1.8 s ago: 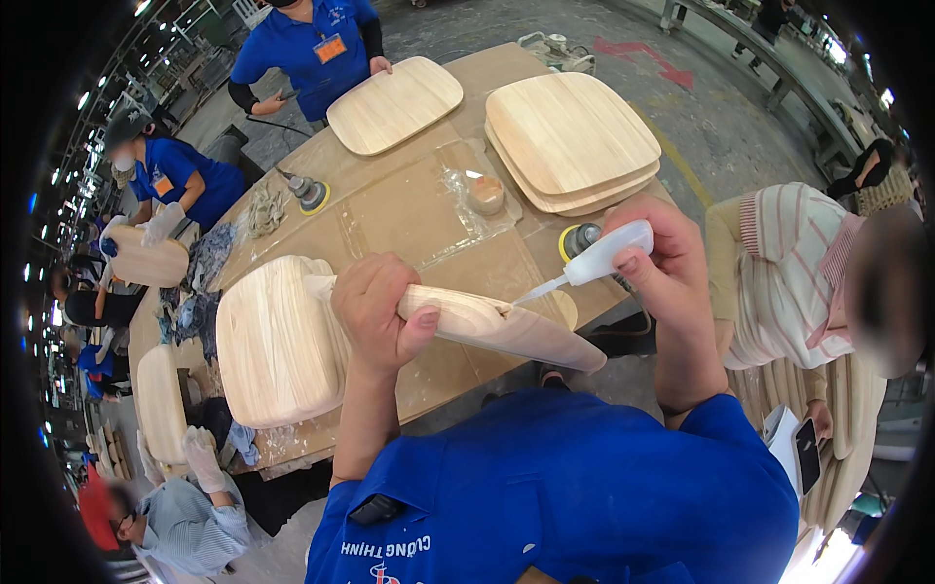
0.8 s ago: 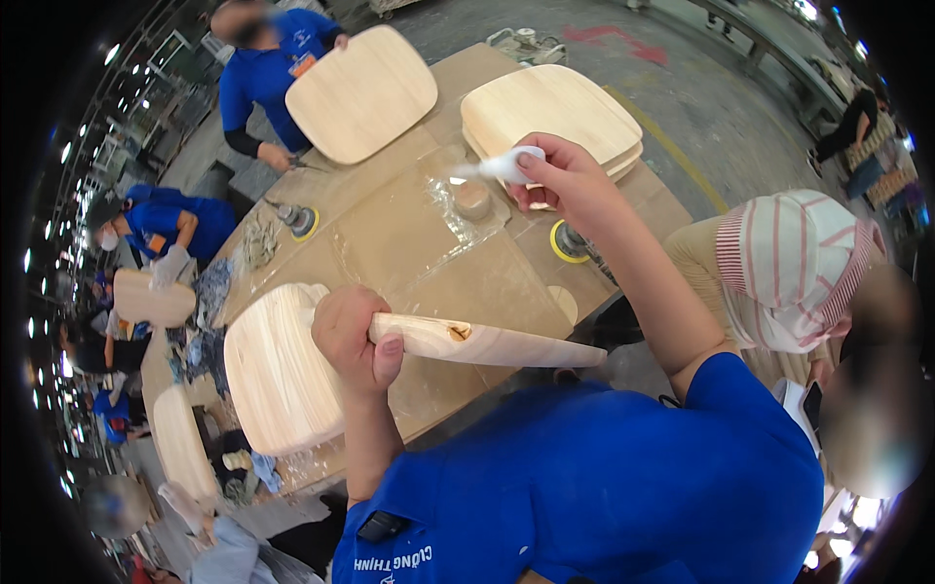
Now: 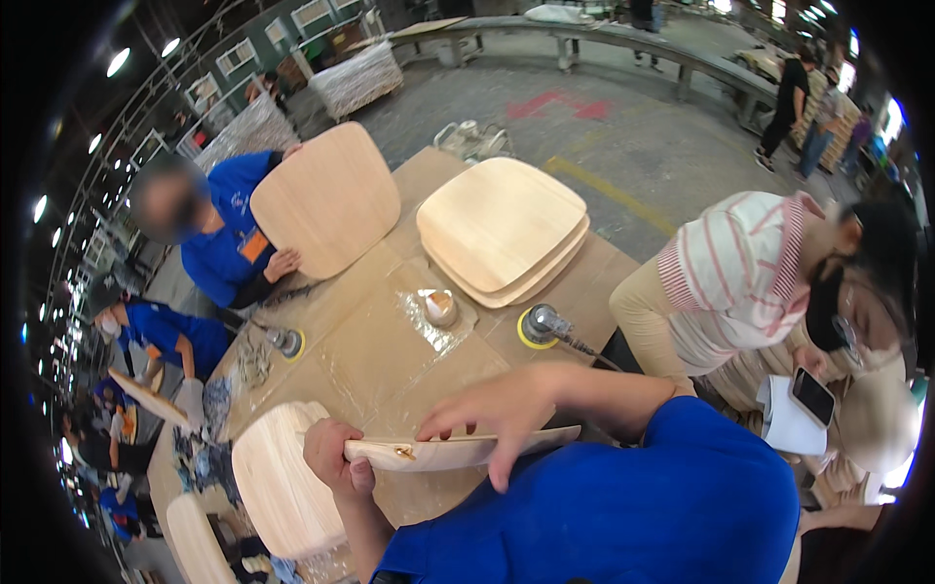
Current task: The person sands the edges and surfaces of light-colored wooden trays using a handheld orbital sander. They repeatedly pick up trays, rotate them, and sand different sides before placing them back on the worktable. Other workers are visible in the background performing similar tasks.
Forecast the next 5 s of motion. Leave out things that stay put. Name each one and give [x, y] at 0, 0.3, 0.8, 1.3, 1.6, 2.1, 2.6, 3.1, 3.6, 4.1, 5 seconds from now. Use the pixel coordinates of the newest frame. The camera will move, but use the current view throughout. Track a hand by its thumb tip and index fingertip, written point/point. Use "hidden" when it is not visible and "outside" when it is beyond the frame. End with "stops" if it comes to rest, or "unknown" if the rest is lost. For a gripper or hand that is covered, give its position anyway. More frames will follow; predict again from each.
light wooden tray with a knot on its edge: [456, 453] [426, 441] [430, 436] [394, 429] [376, 452] [373, 456] [360, 468] [427, 426] [434, 422] [429, 428] [417, 440]
black device with a label: hidden hidden hidden [375, 583] [377, 581] [360, 583] [359, 555] [585, 301] stops
left hand: [363, 455]/[356, 439] [362, 549]/[352, 519] outside outside/[387, 576] outside/[380, 568] outside/[336, 555] outside/[311, 515] [372, 516]/[356, 445] [370, 449]/[327, 380] [390, 438]/[338, 399] [385, 449]/[332, 408]
right hand: [475, 454]/[425, 431] [449, 469]/[403, 426] [434, 458]/[393, 417] [441, 433]/[417, 397] [443, 473]/[395, 445] outside/[392, 559] [413, 580]/[371, 545] [440, 452]/[396, 410] [436, 443]/[395, 402] [435, 452]/[398, 417] [425, 465]/[386, 429]

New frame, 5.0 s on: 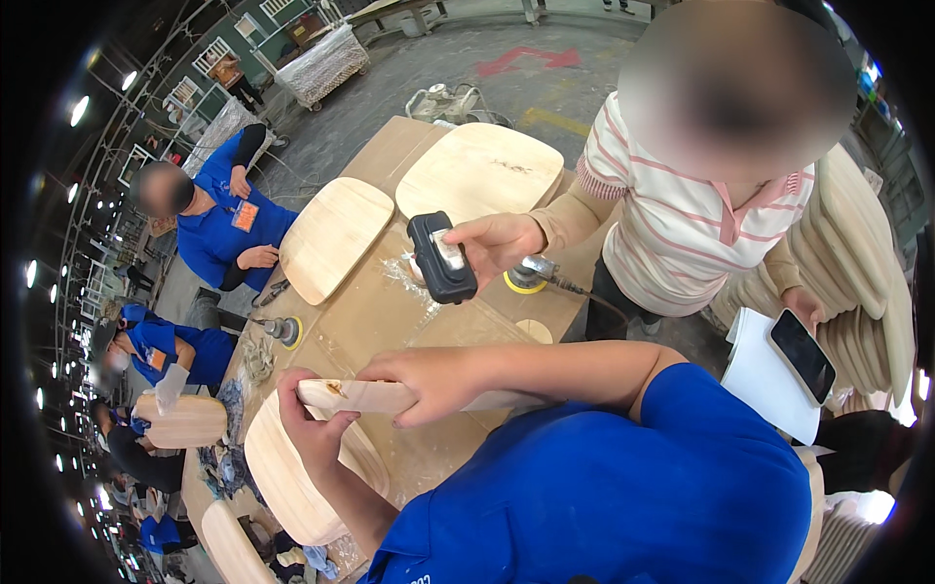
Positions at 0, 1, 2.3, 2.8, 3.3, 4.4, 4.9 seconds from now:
light wooden tray with a knot on its edge: [394, 399] [357, 377] [348, 378] [350, 375] [350, 377] [363, 375] [433, 383]
black device with a label: [441, 258] [441, 258] [410, 483] [410, 487] [414, 488] [389, 469] outside
left hand: [365, 412]/[312, 379] [377, 495]/[260, 387] [324, 554]/[331, 509] [318, 558]/[335, 512] [319, 555]/[340, 511] [295, 560]/[325, 514] outside
right hand: [403, 422]/[363, 391] [454, 363]/[372, 377] [389, 398]/[360, 358] [391, 399]/[362, 355] [391, 398]/[364, 355] [405, 382]/[379, 346] [365, 397]/[344, 369]

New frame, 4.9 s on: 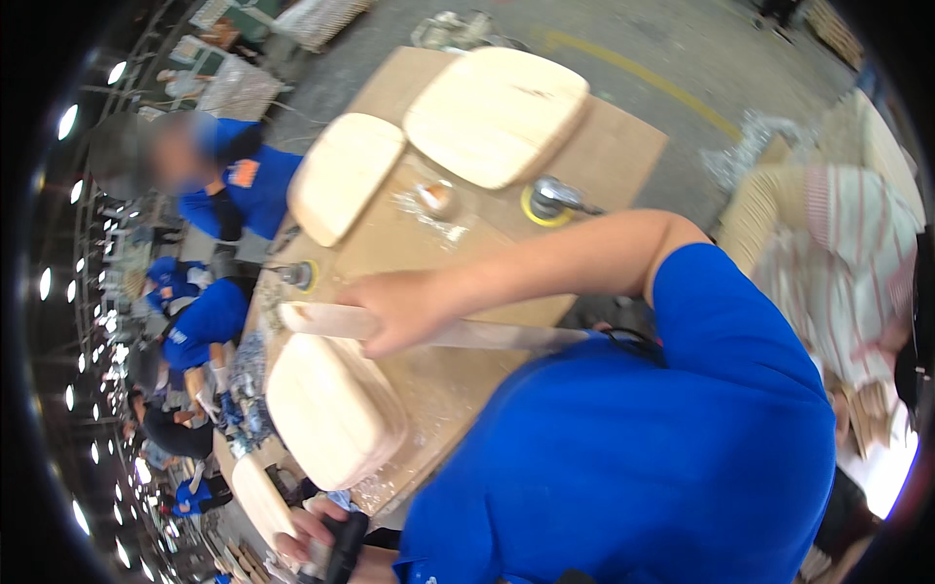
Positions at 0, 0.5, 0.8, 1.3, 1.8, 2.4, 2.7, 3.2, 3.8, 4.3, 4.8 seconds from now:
light wooden tray with a knot on its edge: [438, 333] [361, 386] [364, 419] [357, 399] [358, 406] [362, 418] [359, 412] stops
black device with a label: [339, 549] hidden hidden hidden hidden hidden hidden outside [453, 583] [455, 563] [452, 548]
left hand: outside/[301, 554] outside outside outside outside outside/[426, 577] [430, 575]/[426, 558] outside/[430, 555] outside/[439, 568] outside/[426, 557] [451, 564]/[408, 545]
right hand: [366, 353]/[344, 323] [378, 411]/[333, 381] [391, 435]/[334, 416] [368, 420]/[319, 402] [371, 426]/[319, 408] [378, 435]/[323, 418] [376, 432]/[323, 414] [378, 411]/[324, 393] [376, 404]/[322, 386] unknown

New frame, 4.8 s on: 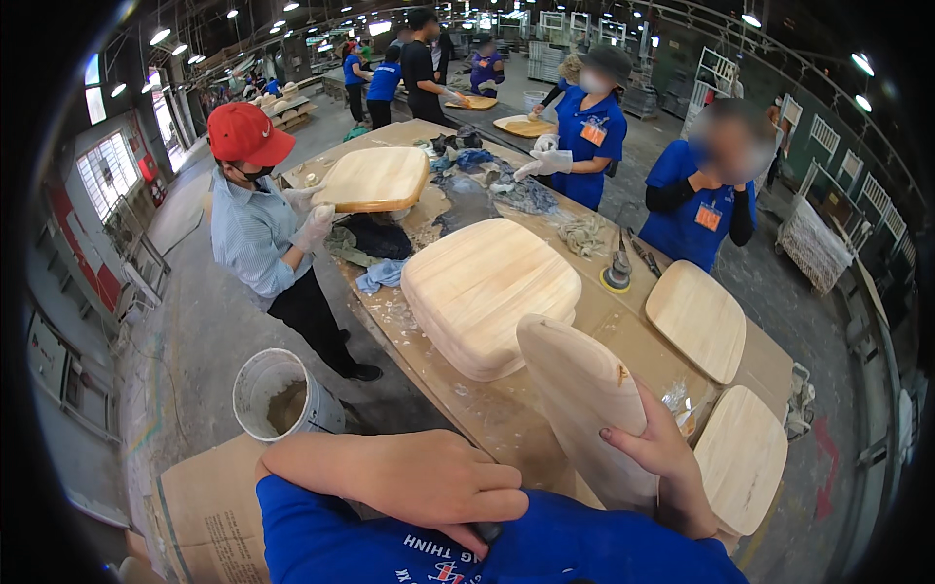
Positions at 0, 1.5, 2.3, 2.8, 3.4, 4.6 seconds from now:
light wooden tray with a knot on its edge: [587, 409] [593, 413] [593, 412] [594, 408] [576, 422] [574, 432]
black device with a label: [482, 531] [448, 533] [451, 526] [442, 520] hidden hidden
left hand: [486, 547]/[509, 507] [445, 554]/[514, 517] [457, 551]/[514, 507] [440, 536]/[520, 494] [498, 397]/[526, 328] [549, 393]/[533, 348]
right hand: [604, 434]/[611, 374] [605, 443]/[617, 382] [606, 444]/[618, 382] [601, 446]/[612, 383] [559, 434]/[573, 370] [575, 453]/[577, 389]

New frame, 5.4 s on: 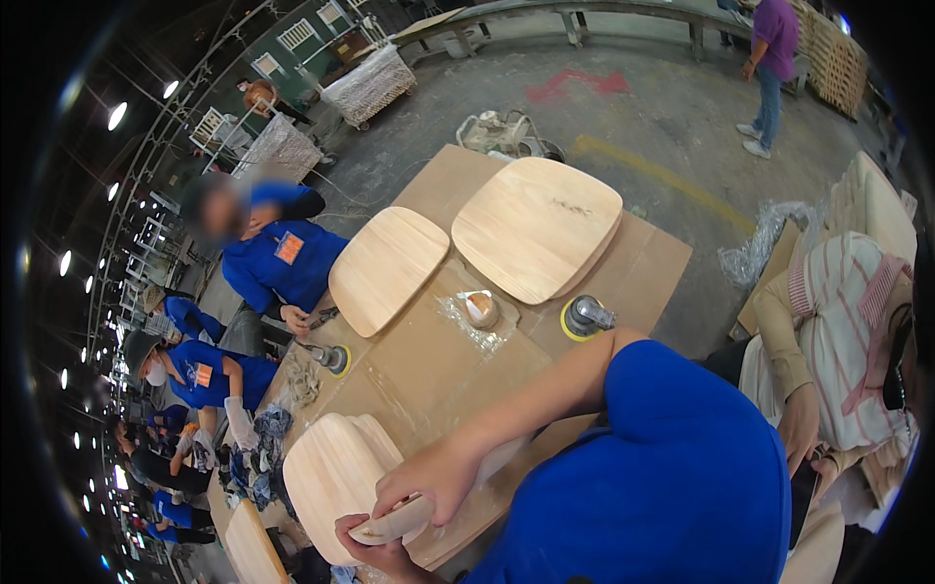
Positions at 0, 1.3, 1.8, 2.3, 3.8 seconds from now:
light wooden tray with a knot on its edge: [438, 499] [441, 462] [413, 466] [402, 471] [407, 472]
left hand: [394, 519]/[361, 523] [414, 501]/[365, 500] [411, 501]/[369, 516] [406, 495]/[363, 515] [406, 510]/[369, 523]
right hand: [441, 521]/[381, 523] [445, 381]/[434, 376] [410, 486]/[383, 458] [397, 485]/[371, 455] [394, 496]/[375, 466]

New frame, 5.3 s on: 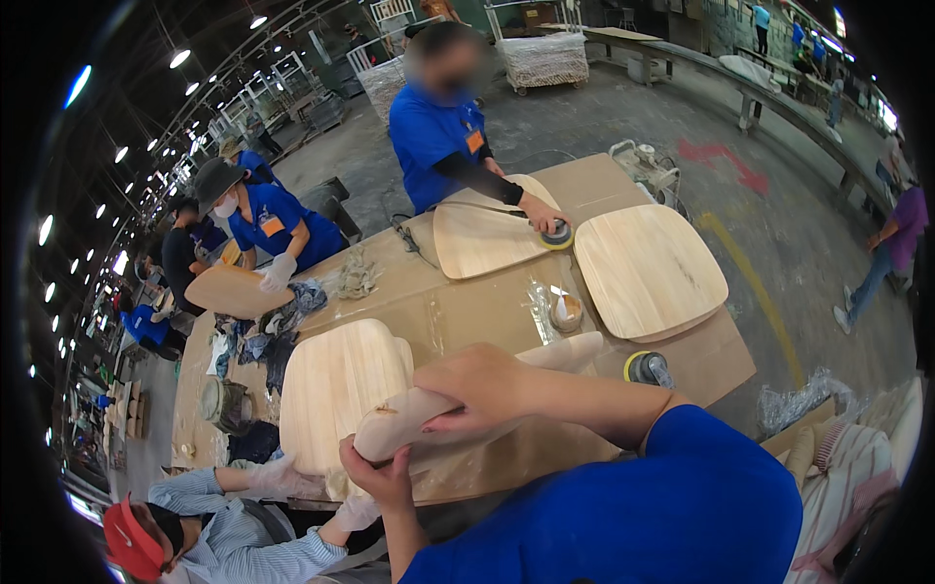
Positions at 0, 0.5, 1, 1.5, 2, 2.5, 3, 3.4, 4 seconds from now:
light wooden tray with a knot on its edge: [475, 416] [468, 408] [449, 402] [450, 402] [446, 403] [446, 405] [449, 408] stops
left hand: [410, 442]/[362, 435] [442, 460]/[405, 459] [429, 447]/[408, 441] [424, 449]/[404, 444] [422, 450]/[404, 446] [421, 452]/[405, 447] [423, 455]/[407, 451] stops
right hand: [432, 427]/[435, 391] [465, 419]/[458, 382] [396, 525]/[383, 500] [381, 484]/[379, 470] [380, 485]/[372, 470] [379, 486]/[372, 473] [381, 492]/[377, 478] [383, 497]/[383, 483] [386, 497]/[381, 485]

